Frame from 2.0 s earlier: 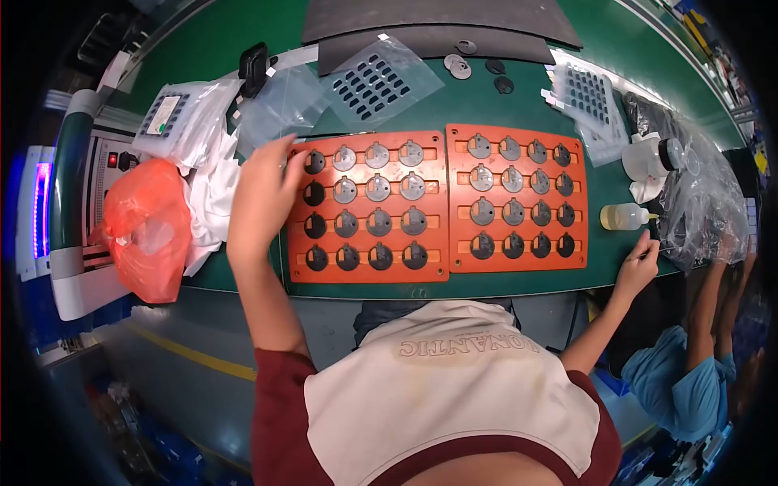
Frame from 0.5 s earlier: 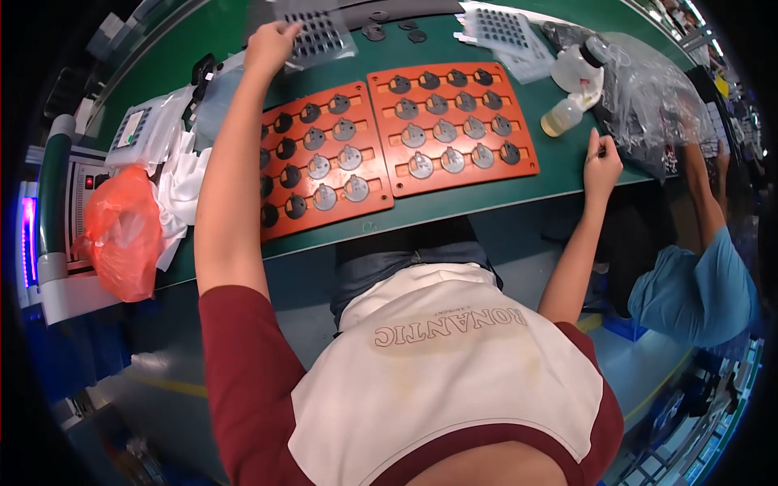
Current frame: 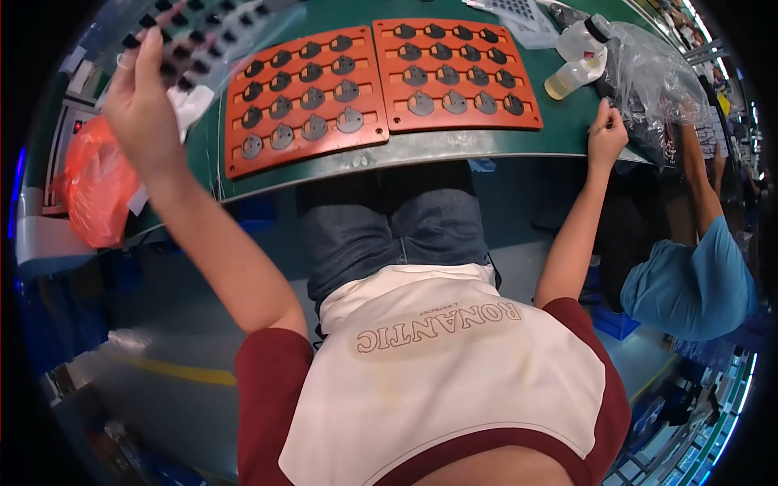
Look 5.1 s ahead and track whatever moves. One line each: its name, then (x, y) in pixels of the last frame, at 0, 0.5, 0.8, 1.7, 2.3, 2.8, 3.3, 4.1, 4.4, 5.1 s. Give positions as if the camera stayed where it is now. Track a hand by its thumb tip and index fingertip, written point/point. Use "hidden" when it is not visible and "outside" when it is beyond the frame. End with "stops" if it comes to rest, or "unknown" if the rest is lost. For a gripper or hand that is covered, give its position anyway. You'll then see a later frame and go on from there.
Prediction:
clear film sheet with small dark pieces: (201, 36) (383, 127) (398, 53) (422, 20) (405, 18) (404, 25) (415, 46) (418, 35) (412, 33) (391, 15)
metal tweezers: (609, 115) (481, 83) (466, 41) (490, 28) (467, 20) (469, 28) (473, 30) (472, 36) (465, 34) (455, 14)
left hand: (163, 37)/(184, 29) (362, 124)/(365, 105) (364, 69)/(364, 49) (379, 23)/(381, 17) (363, 17)/(369, 18) (367, 23)/(367, 20) (242, 18)/(235, 22) (314, 1)/outside outside (349, 16)/(350, 5)
right hand: (613, 98)/(611, 118) (447, 130)/(483, 92) (437, 45)/(459, 40) (471, 39)/(478, 28) (453, 25)/(459, 19) (453, 36)/(456, 26) (452, 37)/(465, 35) (450, 39)/(472, 41) (443, 39)/(465, 39) (432, 24)/(464, 23)

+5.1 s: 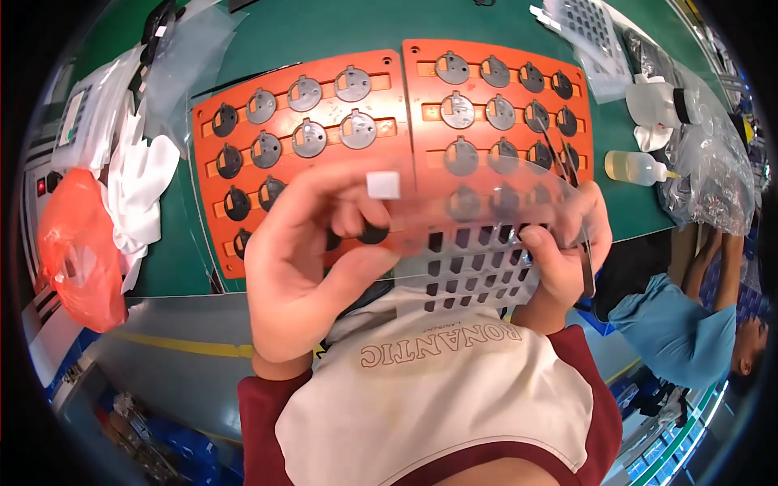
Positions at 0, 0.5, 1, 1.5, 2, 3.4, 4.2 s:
clear film sheet with small dark pieces: (474, 249) (461, 244) (468, 197) (552, 189) (526, 196) (460, 189) (397, 205)
metal tweezers: (574, 200) (564, 195) (588, 228) (596, 225) (579, 242) (525, 237) (536, 210)
left hand: (386, 239)/(378, 169) (372, 219)/(384, 209) (379, 235)/(379, 222) (493, 243)/(485, 209) (441, 231)/(442, 212) (438, 280)/(429, 285) (308, 169)/(304, 148)
right hand: (531, 215)/(578, 226) (514, 215)/(566, 222) (531, 196)/(591, 208) (496, 257)/(561, 262) (501, 297)/(509, 282) (463, 290)/(516, 260) (513, 203)/(530, 203)

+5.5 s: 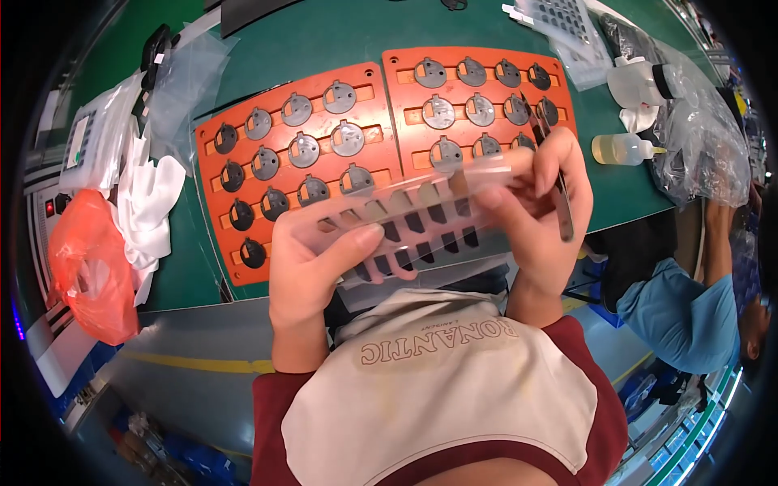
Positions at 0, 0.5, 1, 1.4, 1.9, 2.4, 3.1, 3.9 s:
clear film sheet with small dark pieces: (407, 227) (228, 201) (256, 182) (254, 194) (246, 195) (221, 195) (227, 173) (178, 197)
metal tweezers: (553, 170) (636, 222) (634, 241) (632, 254) (629, 266) (643, 227) (611, 196) (553, 256)
small squeeze bottle of yellow liquid: (622, 149) (622, 149) (622, 149) (648, 154) (639, 154) stops
orange tray of black discs: (295, 170) (295, 170) (295, 170) (295, 170) (295, 170) (295, 170) (316, 165) (290, 163)
orange tray of black discs: (486, 130) (486, 130) (486, 130) (486, 130) (486, 130) (486, 130) (495, 132) (470, 129)
left hand: (377, 228)/(388, 194) (205, 219)/(208, 202) (233, 201)/(238, 184) (228, 207)/(233, 188) (220, 202)/(223, 186) (208, 207)/(208, 190) (207, 195)/(210, 180) (171, 210)/(164, 184)
right hand: (502, 192)/(556, 179) (713, 251)/(653, 182) (655, 164)/(673, 142) (660, 154)/(672, 147) (694, 232)/(683, 220) (668, 216)/(646, 210) (617, 169)/(608, 142) (576, 265)/(581, 192)

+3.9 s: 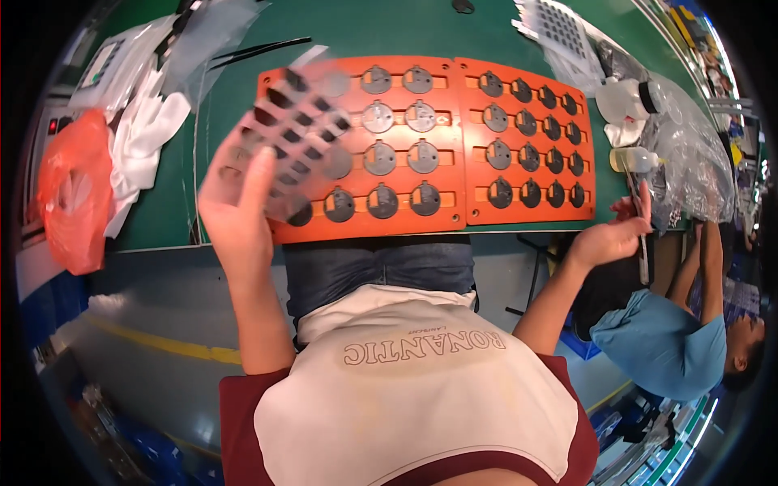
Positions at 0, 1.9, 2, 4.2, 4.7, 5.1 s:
clear film sheet with small dark pieces: (289, 136) (256, 126) (256, 126) (259, 130) (256, 140) (246, 140)
metal tweezers: (639, 225) (310, 34) (310, 34) (311, 39) (304, 48) (293, 62)
left hand: (276, 151)/(264, 117) (239, 135)/(251, 114) (238, 136)/(252, 114) (240, 139)/(257, 116) (242, 143)/(252, 126) (233, 140)/(238, 123)
right hand: (660, 224)/(649, 184) (308, 27)/(299, 44) (309, 27)/(298, 43) (314, 26)/(304, 45) (298, 40)/(294, 57) (311, 25)/(287, 53)

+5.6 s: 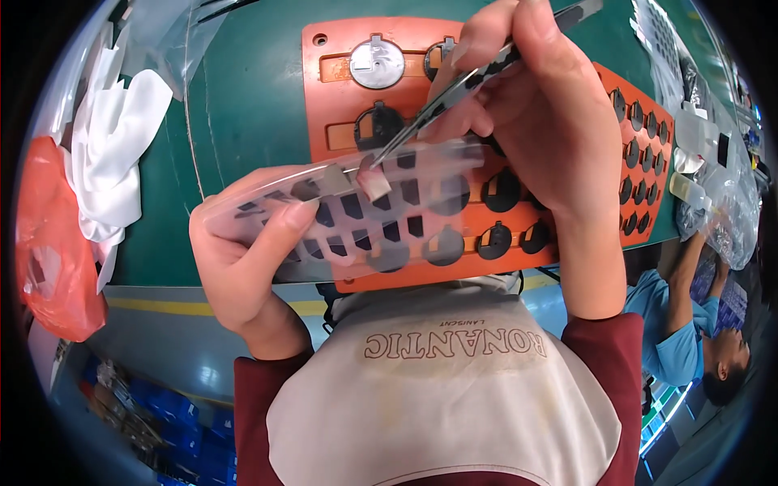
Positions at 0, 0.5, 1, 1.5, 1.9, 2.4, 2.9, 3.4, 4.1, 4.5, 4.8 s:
clear film sheet with small dark pieces: (353, 213) (367, 178) (375, 165) (379, 164) (377, 174) (375, 192) (368, 204) (373, 217) (394, 191) stops
metal tweezers: (492, 69) (570, 23) (565, 22) (572, 31) (562, 42) (497, 62) (521, 92) (523, 80) (590, 44) (592, 47) (594, 51)
left hand: (312, 206)/(314, 171) (326, 186)/(322, 149) (337, 178)/(329, 140) (340, 172)/(328, 136) (338, 182)/(327, 149) (326, 204)/(322, 171) (334, 199)/(333, 183) (337, 218)/(325, 218) (351, 190)/(328, 176) (350, 181)/(329, 167) (353, 182)/(333, 174)
right hand: (548, 11)/(469, 67) (581, 7)/(537, 23) (567, 4)/(527, 23) (581, 11)/(543, 34) (579, 18)/(540, 44) (580, 29)/(539, 57) (585, 50)/(502, 78) (591, 40)/(506, 77) (632, 32)/(603, 49) (632, 34)/(604, 53) (634, 37)/(607, 56)

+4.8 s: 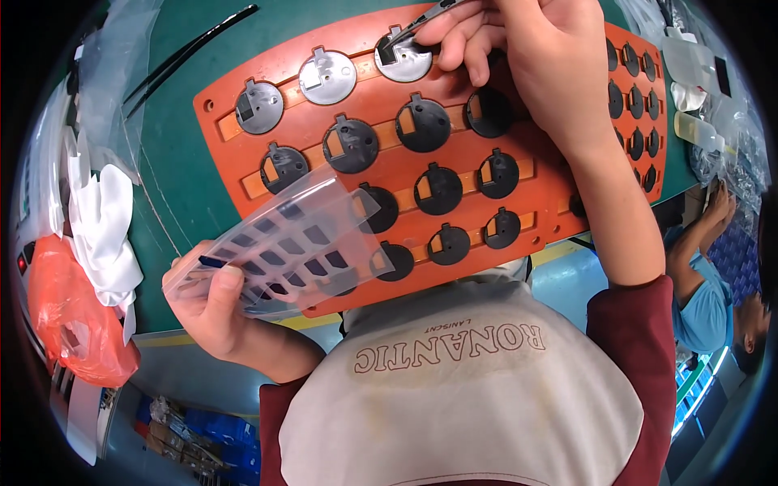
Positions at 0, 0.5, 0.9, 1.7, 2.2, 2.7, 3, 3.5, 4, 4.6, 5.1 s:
clear film sheet with small dark pieces: (286, 248) (285, 249) (286, 248) (382, 302) (506, 286) (513, 210) (516, 205) (521, 199) (523, 212) (526, 228) (542, 241)
metal tweezers: (444, 7) (443, 11) (438, 16) (500, 152) (633, 20) (577, 11) (578, 11) (579, 13) (580, 17) (618, 97) (633, 122)
left hand: (233, 269)/(238, 250) (232, 269)/(235, 248) (232, 270)/(235, 250) (351, 298)/(346, 282) (475, 283)/(479, 275) (502, 210)/(502, 204) (504, 204)/(504, 199) (513, 202)/(513, 192) unknown
right hand: outside/(472, 3) outside/(476, 1) outside/(476, 4) (618, 44)/(450, 143) outside/(595, 22) outside/(579, 16) outside/(578, 15) outside/(582, 20) outside/(584, 19) (658, 36)/(591, 72) (679, 70)/(623, 99)

